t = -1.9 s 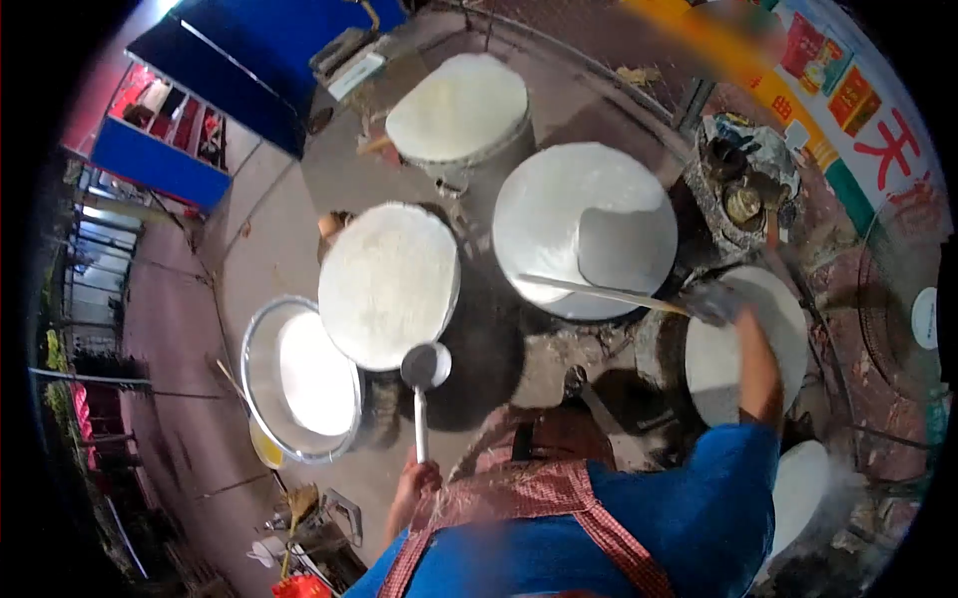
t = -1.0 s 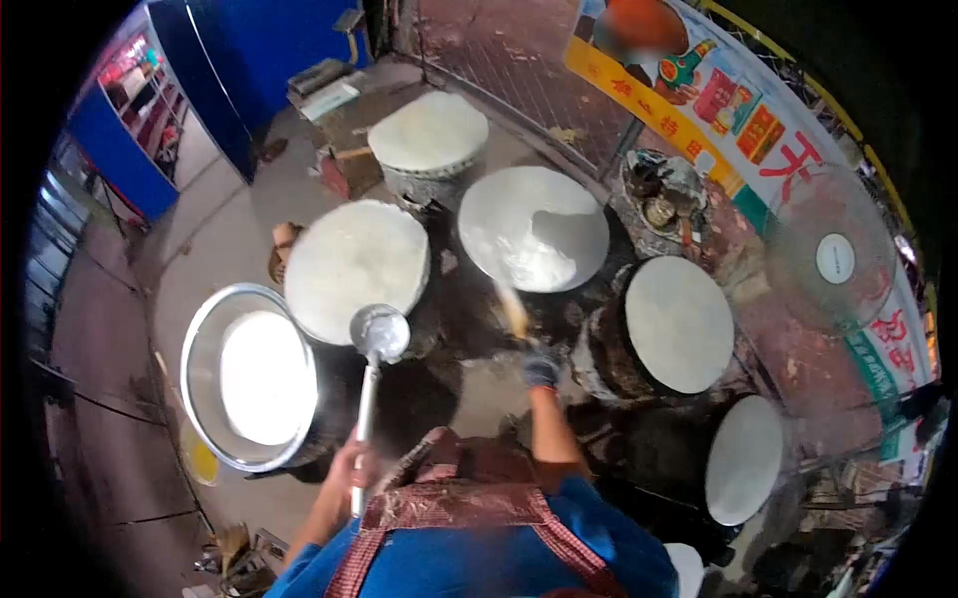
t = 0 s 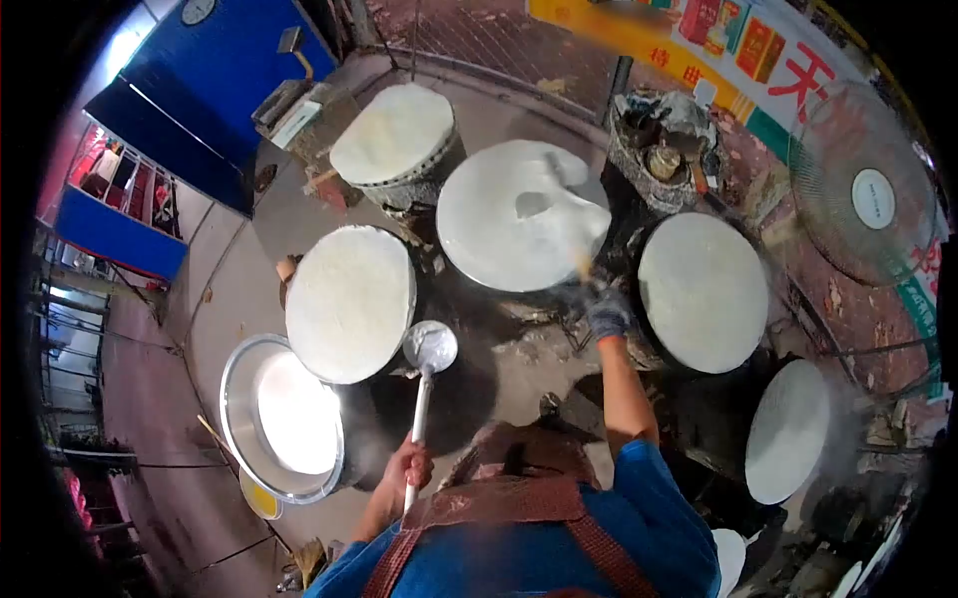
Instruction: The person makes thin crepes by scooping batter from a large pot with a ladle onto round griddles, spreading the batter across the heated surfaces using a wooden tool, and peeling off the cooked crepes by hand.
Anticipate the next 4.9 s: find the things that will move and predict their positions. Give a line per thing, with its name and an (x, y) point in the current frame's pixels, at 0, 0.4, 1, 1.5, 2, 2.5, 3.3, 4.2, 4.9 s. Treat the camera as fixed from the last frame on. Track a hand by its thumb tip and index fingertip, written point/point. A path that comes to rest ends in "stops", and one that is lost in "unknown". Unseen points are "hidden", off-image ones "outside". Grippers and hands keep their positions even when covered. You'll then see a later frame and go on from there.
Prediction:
metal ladle with white handle: (424, 393) (440, 381) (402, 379) (413, 294) (472, 255) (411, 343) (353, 491) (352, 518) (328, 433)
long flat wooden spreader: (573, 239) (580, 169) (536, 244) (585, 209) (532, 265) (490, 297) (446, 391) (286, 327) (476, 79)
thin round crepe: (349, 303) (349, 303) (349, 303) (349, 303) (349, 303) (349, 303) (349, 303) (318, 303) (391, 135)
left hand: (416, 449)/(417, 441) (440, 455)/(439, 426) (402, 430)/(402, 410) (417, 330)/(407, 343) (476, 274)/(467, 290) (408, 373)/(419, 363) (360, 515)/(366, 504) (363, 533)/(362, 525) (336, 457)/(338, 438)
right hand: (590, 307)/(601, 298) (599, 221)/(603, 220) (571, 299)/(575, 291) (605, 269)/(608, 253) (568, 333)/(581, 339) (556, 378)/(564, 356) (507, 430)/(521, 408) (319, 295)/(318, 286) (469, 140)/(468, 137)

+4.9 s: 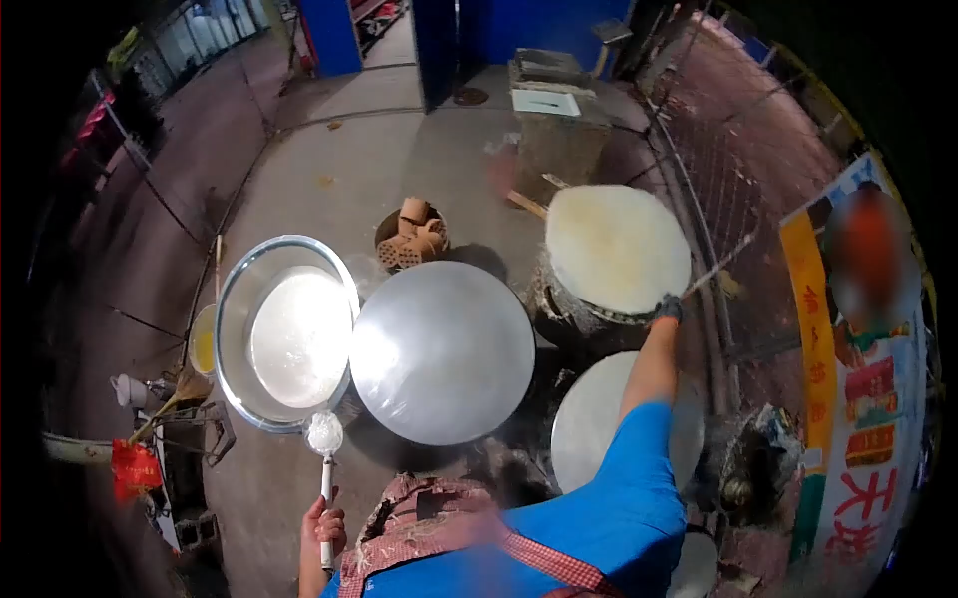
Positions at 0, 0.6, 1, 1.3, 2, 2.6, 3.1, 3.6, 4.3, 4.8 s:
metal ladle with white handle: (328, 472) (258, 425) (266, 400) (278, 395) (81, 342) (218, 387) (375, 370) (400, 313) (300, 390) (300, 390)
long flat wooden spreader: (713, 271) (457, 234) (258, 379) (290, 379) (180, 293) (301, 412) (473, 430) (461, 383) (441, 348) (453, 360)
left hand: (319, 499)/(335, 487) (260, 452)/(269, 451) (270, 407)/(274, 412) (277, 401)/(279, 399) (88, 371)/(96, 344) (214, 406)/(216, 407) (370, 405)/(378, 389) (381, 353)/(386, 319) (285, 435)/(285, 404) (288, 435)/(282, 408)
right hand: (655, 307)/(656, 302) (498, 292)/(510, 290) (272, 373)/(286, 374) (306, 403)/(322, 393) (226, 387)/(235, 379) (336, 491)/(350, 480) (476, 528)/(498, 515) (464, 447)/(475, 444) (442, 413)/(455, 414) (466, 426)/(468, 418)

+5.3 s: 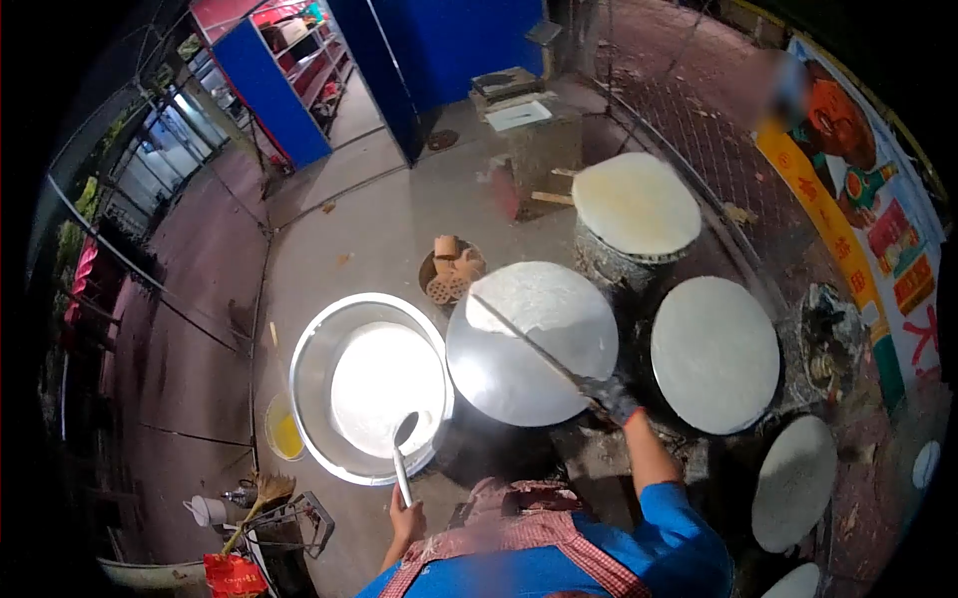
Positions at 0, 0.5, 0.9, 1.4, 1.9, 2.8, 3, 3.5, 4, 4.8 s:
metal ladle with white handle: (398, 460) (396, 489) (397, 491) (393, 502) (390, 513) (363, 526) (354, 531) (367, 545) (408, 529) (440, 520)
long flat wooden spreader: (528, 344) (560, 288) (556, 309) (511, 335) (507, 358) (530, 433) (505, 446) (569, 431) (557, 392) (608, 314)
left hand: (421, 504)/(401, 483) (426, 523)/(403, 506) (429, 525)/(405, 509) (426, 536)/(400, 521) (426, 545)/(399, 531) (380, 557)/(366, 537) (371, 565)/(358, 543) (377, 582)/(374, 567) (406, 565)/(407, 572) (444, 565)/(443, 552)
right hand: (586, 379)/(584, 382) (591, 328)/(587, 328) (599, 344)/(593, 342) (579, 358)/(575, 353) (584, 350)/(579, 350) (553, 493)/(560, 479) (524, 498)/(536, 486) (572, 473)/(574, 466) (568, 441)/(575, 437) (616, 365)/(621, 363)

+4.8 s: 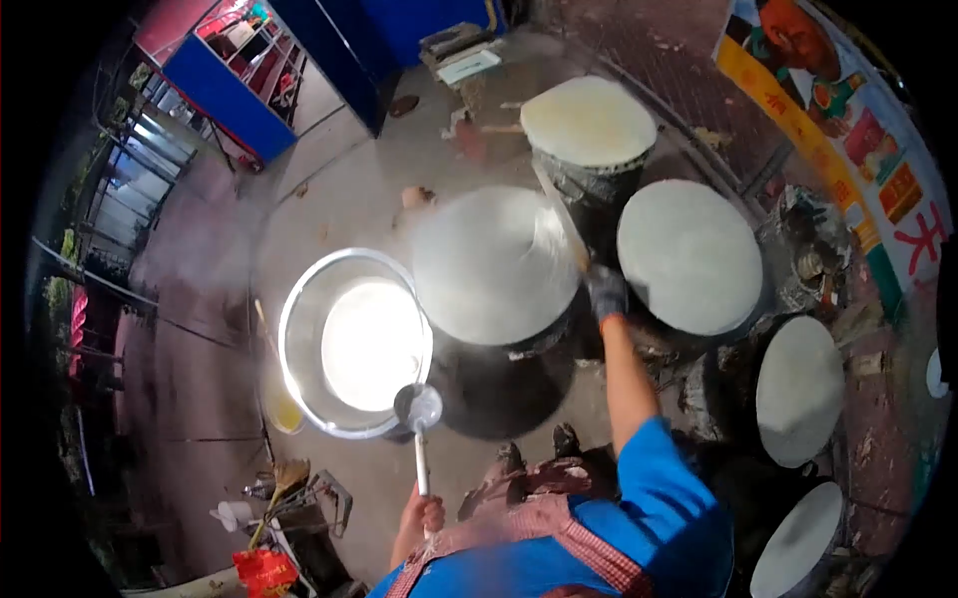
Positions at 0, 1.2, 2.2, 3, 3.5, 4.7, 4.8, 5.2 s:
metal ladle with white handle: (421, 450) (405, 330) (462, 419) (681, 480) (649, 431) (517, 422) (510, 418) (504, 394)
long flat wooden spreader: (564, 221) (547, 297) (632, 354) (737, 514) (742, 397) (688, 120) (633, 58) (670, 36)
thin round crepe: (799, 390) (799, 390) (799, 390) (799, 390) (799, 390) (778, 239) (723, 169) (587, 98)
left hand: (430, 499)/(428, 485) (413, 349)/(410, 363) (431, 452)/(435, 452) (663, 486)/(642, 491) (627, 445)/(623, 452) (509, 455)/(506, 462) (505, 447)/(500, 468) (509, 421)/(514, 447)
right hand: (581, 271)/(588, 270) (589, 338)/(596, 327) (619, 419)/(628, 419) (689, 575)/(697, 574) (750, 469)/(762, 461) (753, 119)/(753, 120) (706, 72)/(706, 68) (658, 81)/(657, 84)

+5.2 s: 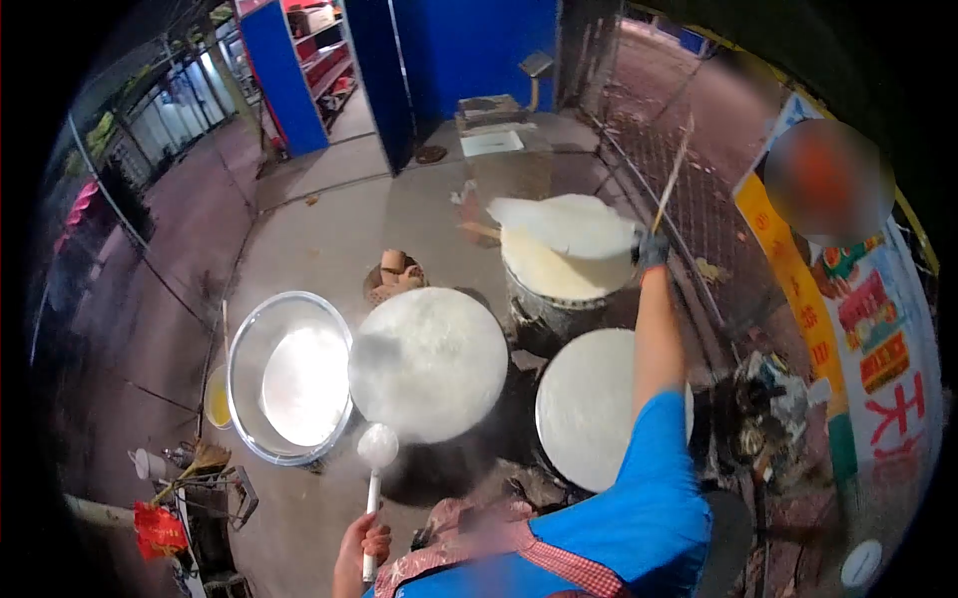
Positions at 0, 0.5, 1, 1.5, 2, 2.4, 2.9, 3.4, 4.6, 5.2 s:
metal ladle with white handle: (373, 490) (354, 486) (272, 432) (285, 422) (164, 390) (171, 405) (371, 499) outside (637, 525) (623, 527)
long flat wooden spreader: (672, 179) (638, 218) (292, 384) (301, 411) (229, 376) (262, 403) (432, 556) outside (700, 586) (696, 545)
thin round crepe: (566, 226) (566, 246) stops
left hand: (370, 513)/(366, 533) (355, 507)/(364, 502) (276, 440)/(278, 439) (287, 431)/(287, 430) (168, 399)/(171, 397) (173, 419)/(177, 421) (361, 494)/(360, 510) outside (582, 538)/(610, 521) (575, 545)/(601, 528)
right hand: (642, 227)/(640, 230) (611, 267)/(618, 271) (313, 385)/(325, 378) (317, 427)/(326, 420) (264, 430)/(268, 414) (296, 454)/(308, 451) outside outside outside outside

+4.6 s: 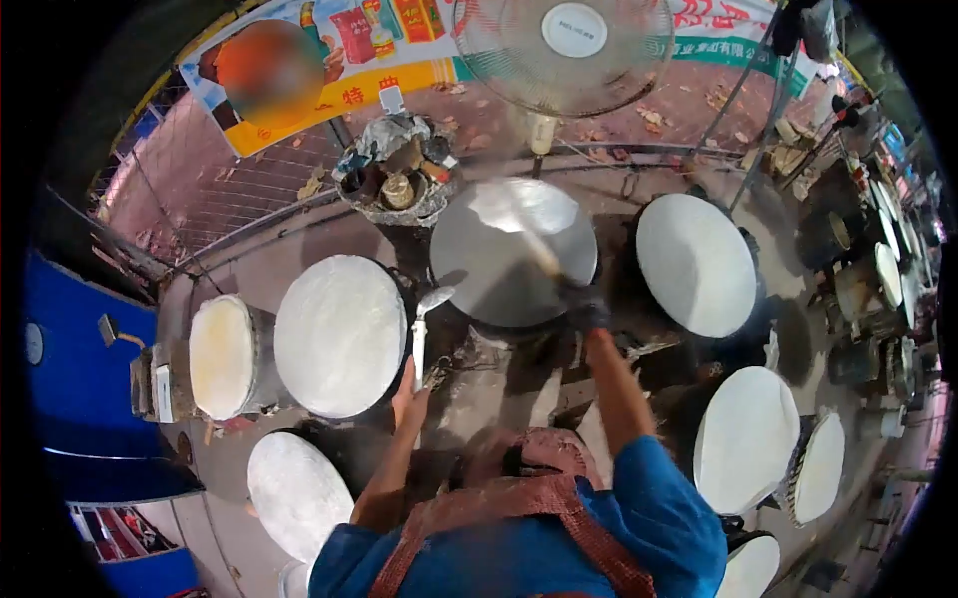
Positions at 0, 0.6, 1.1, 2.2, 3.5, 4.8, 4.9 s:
metal ladle with white handle: (419, 332) (426, 345) (426, 386) (418, 431) (398, 454) (427, 476) (441, 467)
long flat wooden spreader: (536, 242) (497, 245) (553, 199) (528, 247) (601, 300) (575, 277) (551, 290)
left hand: (425, 392)/(409, 362) (439, 396)/(421, 369) (457, 429)/(438, 411) (461, 464)/(441, 454) (433, 498)/(410, 480) (445, 525)/(433, 499) (456, 509)/(447, 491)
right hand: (565, 300)/(569, 300) (582, 283)/(575, 281) (586, 247)/(576, 249) (593, 231)/(588, 234) (677, 282)/(676, 279) (590, 339)/(588, 337) (573, 354)/(573, 350)

